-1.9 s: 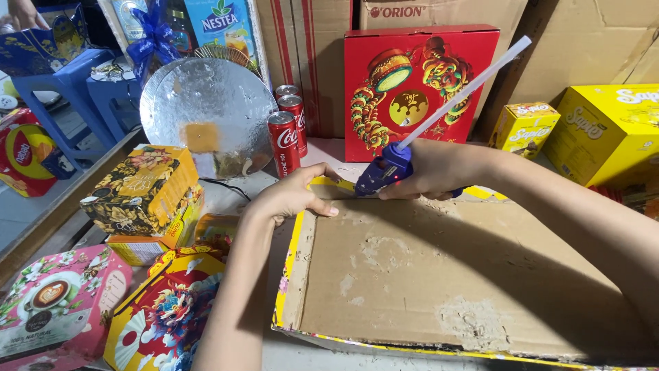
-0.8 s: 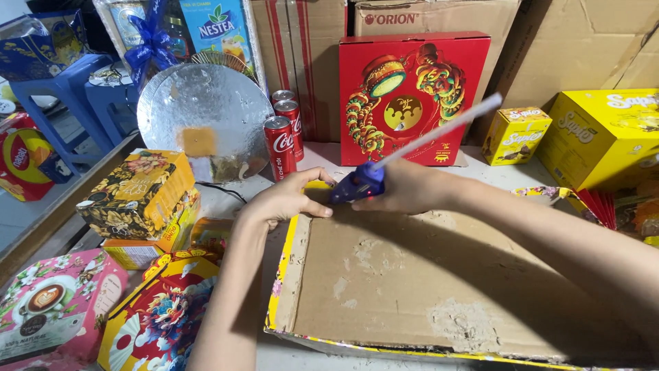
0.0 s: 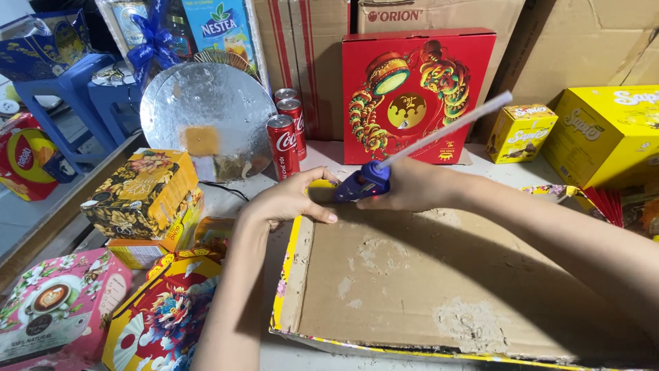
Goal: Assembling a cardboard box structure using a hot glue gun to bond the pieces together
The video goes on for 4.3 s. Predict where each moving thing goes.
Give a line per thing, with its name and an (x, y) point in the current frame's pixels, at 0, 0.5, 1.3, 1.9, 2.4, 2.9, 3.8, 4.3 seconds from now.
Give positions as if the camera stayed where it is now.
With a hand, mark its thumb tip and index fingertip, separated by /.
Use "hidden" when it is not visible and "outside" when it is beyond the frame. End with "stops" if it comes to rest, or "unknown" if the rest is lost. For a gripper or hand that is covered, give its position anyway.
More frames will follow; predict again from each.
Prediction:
blue hot glue gun: (366, 182) (398, 171) (380, 178) (392, 175) (379, 186) (393, 178) (380, 176) (397, 172)
left hand: (335, 221)/(339, 185) (333, 224)/(336, 183) (355, 229)/(359, 188) (349, 226)/(355, 189) (350, 231)/(357, 198) (349, 229)/(355, 194) stops
right hand: (359, 209)/(355, 191) (396, 201)/(410, 186) (371, 199)/(380, 193) (388, 199)/(392, 183) (376, 209)/(378, 199) (388, 203)/(388, 184) (378, 199)/(385, 184) (396, 199)/(406, 185)

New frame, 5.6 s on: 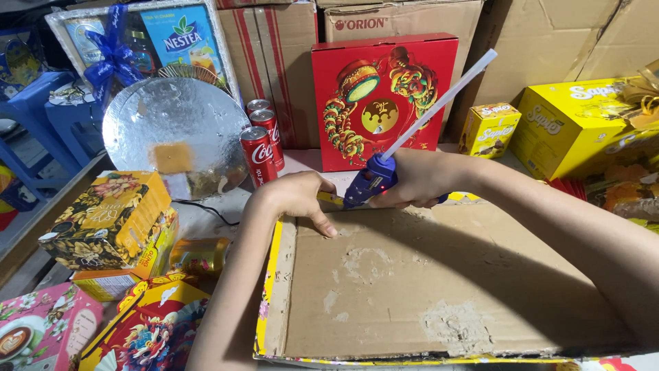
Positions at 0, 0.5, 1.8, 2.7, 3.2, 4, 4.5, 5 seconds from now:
blue hot glue gun: (373, 179) (358, 186) (376, 179) (366, 182) (376, 180) (376, 181) (408, 140) (400, 161)
right hand: (374, 206)/(377, 194) (360, 211)/(362, 198) (378, 204)/(386, 193) (370, 209)/(377, 206) (378, 205)/(384, 201) (376, 211)/(380, 197) (386, 170)/(391, 151) (375, 190)/(385, 182)

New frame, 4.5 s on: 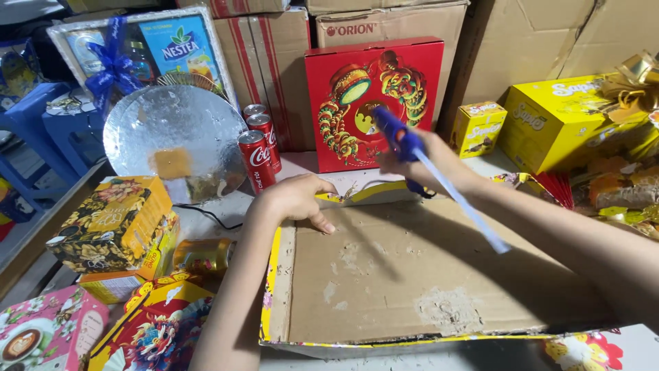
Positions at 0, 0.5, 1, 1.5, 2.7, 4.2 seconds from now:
blue hot glue gun: (399, 139) (392, 159) (380, 174) (379, 174) (383, 181) (389, 184)
left hand: (331, 234)/(337, 198) (332, 233)/(337, 198) (343, 228)/(339, 201) stops
right hand: (380, 168)/(384, 149) (369, 187)/(379, 180) (376, 215)/(375, 180) (376, 215)/(377, 181) (383, 218)/(384, 184) (388, 205)/(393, 196)

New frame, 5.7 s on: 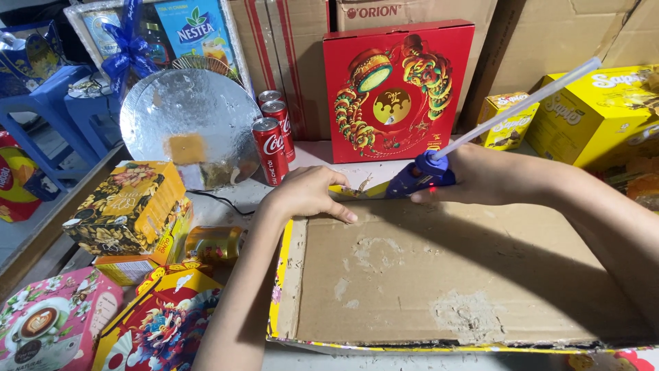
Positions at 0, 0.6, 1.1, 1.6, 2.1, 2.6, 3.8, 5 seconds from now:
blue hot glue gun: (422, 175) (397, 177) (444, 156) (427, 132) (423, 136) (416, 149) (441, 117) (428, 142)
right hand: (420, 207)/(407, 177) (394, 205)/(390, 177) (440, 185)/(461, 180) (407, 154)/(407, 156) (406, 152)/(410, 158) (403, 178)/(409, 185) (406, 146)/(411, 140) (395, 162)/(410, 166)

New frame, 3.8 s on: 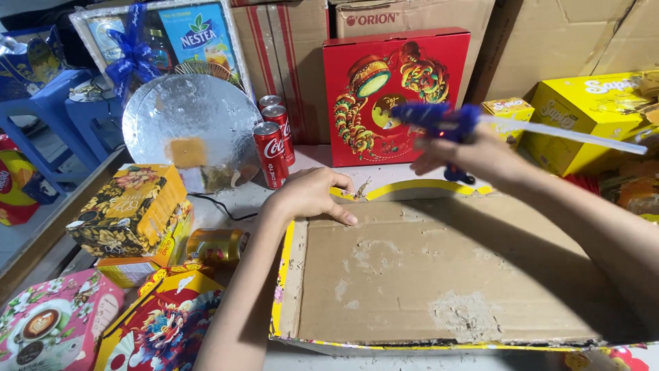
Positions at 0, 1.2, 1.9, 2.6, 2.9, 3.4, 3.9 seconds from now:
blue hot glue gun: (439, 122) (426, 146) (427, 146) (425, 149) (425, 148) (456, 121) (476, 130)
left hand: (353, 225)/(352, 201) (354, 224)/(353, 201) (353, 223)/(352, 201) (364, 228)/(373, 196) (376, 234)/(368, 199) stops
right hand: (405, 150)/(410, 145) (394, 165)/(409, 170) (395, 166)/(407, 168) (404, 205)/(411, 183) (403, 204)/(410, 182) (443, 153)/(444, 142) (438, 152)/(450, 168)

